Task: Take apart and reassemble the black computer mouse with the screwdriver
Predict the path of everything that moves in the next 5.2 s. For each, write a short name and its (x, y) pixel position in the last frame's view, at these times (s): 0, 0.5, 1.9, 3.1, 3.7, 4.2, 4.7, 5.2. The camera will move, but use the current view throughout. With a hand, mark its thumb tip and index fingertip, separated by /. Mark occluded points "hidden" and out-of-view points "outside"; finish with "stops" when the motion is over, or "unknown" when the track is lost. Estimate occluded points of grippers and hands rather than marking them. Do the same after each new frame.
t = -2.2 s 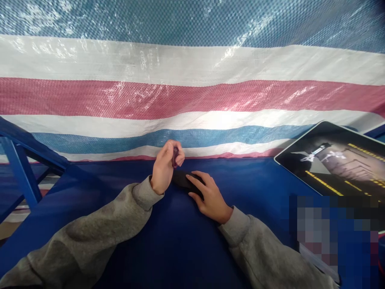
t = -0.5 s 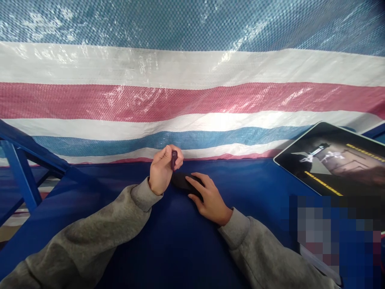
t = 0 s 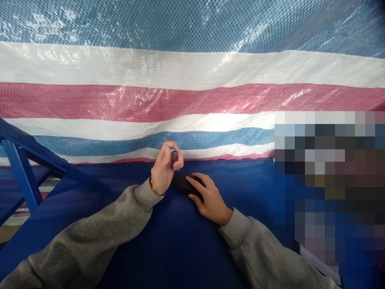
small purple-handled screwdriver: (174, 159) (173, 163) (176, 162) (169, 188) hidden hidden hidden hidden
left hand: (173, 146)/(178, 155) (176, 148)/(177, 154) (173, 147)/(181, 159) (174, 169)/(180, 165) (188, 191)/(188, 176) stops
right hand: (192, 193)/(186, 178) (192, 193)/(186, 178) (192, 193)/(185, 178) (195, 186)/(192, 174) (197, 185)/(194, 178) (199, 184)/(193, 181) (200, 181)/(197, 184) (201, 181)/(198, 185)

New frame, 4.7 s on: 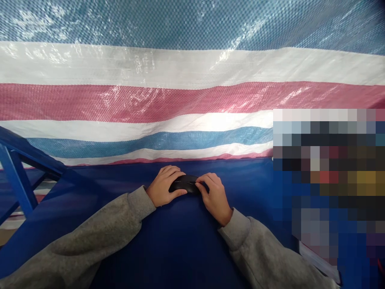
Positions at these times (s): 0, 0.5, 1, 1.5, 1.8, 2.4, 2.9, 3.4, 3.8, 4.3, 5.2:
small purple-handled screwdriver: hidden hidden hidden hidden hidden hidden hidden hidden (163, 188) (170, 156) (177, 166)
left hand: (188, 192)/(188, 176) (187, 192)/(187, 176) (188, 192)/(187, 176) (187, 192)/(186, 176) (188, 192)/(186, 176) (188, 192)/(186, 176) (188, 191)/(187, 176) (185, 185)/(186, 175) (171, 167)/(169, 165) (171, 142)/(173, 137) (178, 158)/(185, 151)
right hand: (199, 182)/(196, 185) (200, 182)/(197, 186) (201, 182)/(198, 186) (200, 181)/(198, 186) (200, 181)/(197, 187) (198, 184)/(197, 187) (192, 193)/(190, 178) (199, 181)/(196, 172) (191, 192)/(188, 177) stops

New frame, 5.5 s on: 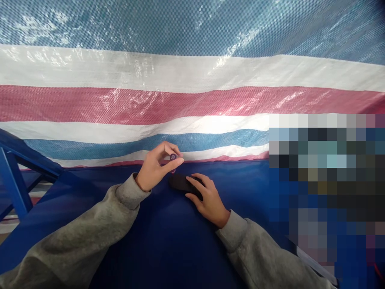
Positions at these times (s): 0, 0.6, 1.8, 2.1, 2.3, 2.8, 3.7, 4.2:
left hand: (183, 161)/(172, 160) (172, 150)/(175, 159) (171, 148)/(173, 157) (172, 152)/(174, 162) (176, 159)/(173, 160) (176, 157)/(174, 160) (169, 146)/(175, 158) (170, 146)/(175, 158)

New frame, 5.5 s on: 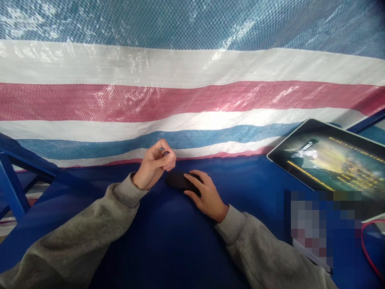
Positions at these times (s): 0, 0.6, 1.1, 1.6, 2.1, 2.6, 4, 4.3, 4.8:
left hand: (175, 153)/(168, 156) (166, 146)/(171, 148) (173, 154)/(166, 153) (166, 148)/(170, 149) (171, 152)/(164, 153) (164, 147)/(171, 149) (167, 147)/(170, 153) (170, 150)/(170, 152) (167, 146)/(172, 152)

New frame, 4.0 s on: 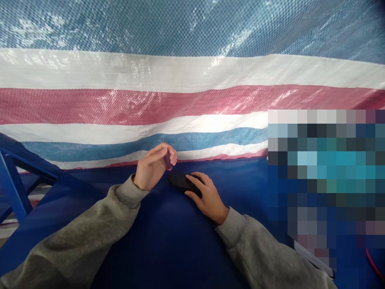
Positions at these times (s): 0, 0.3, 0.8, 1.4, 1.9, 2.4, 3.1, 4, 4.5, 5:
small purple-handled screwdriver: (168, 162) (166, 160) (168, 162) (171, 162) (171, 164) (170, 162) (168, 158) (159, 176) hidden hidden
left hand: (168, 149)/(171, 155) (171, 153)/(171, 154) (168, 149)/(173, 154) (171, 151)/(177, 156) (171, 152)/(173, 155) (174, 153)/(175, 155) (164, 144)/(176, 152) (167, 171)/(167, 159) (167, 173)/(173, 165) (178, 191)/(180, 173)
right hand: (187, 191)/(186, 176) (187, 191)/(186, 176) (187, 191)/(185, 176) (187, 191)/(185, 176) (187, 191)/(185, 176) (187, 191)/(185, 176) (187, 191)/(185, 177) (190, 193)/(185, 176) (190, 193)/(186, 176) (195, 182)/(191, 172)

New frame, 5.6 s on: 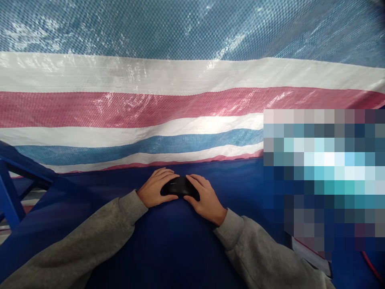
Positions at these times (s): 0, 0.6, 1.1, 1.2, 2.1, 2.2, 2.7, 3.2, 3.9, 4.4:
black computer mouse: (180, 188) (181, 189) (181, 189) (181, 189) (181, 189) (181, 189) (180, 193) (181, 195) stops
left hand: (177, 198)/(181, 177) (176, 199)/(180, 179) (176, 199)/(179, 178) (176, 199)/(179, 179) (176, 199)/(180, 177) (177, 198)/(180, 176) (171, 177)/(174, 167) (170, 175)/(173, 166) (173, 187)/(177, 176) (177, 191)/(181, 182)
right hand: (186, 195)/(185, 177) (184, 198)/(185, 179) (185, 198)/(184, 180) (185, 198)/(185, 180) (186, 195)/(185, 178) (187, 193)/(186, 177) (196, 182)/(193, 169) (189, 195)/(189, 187) (190, 189)/(188, 184) (187, 192)/(186, 182)

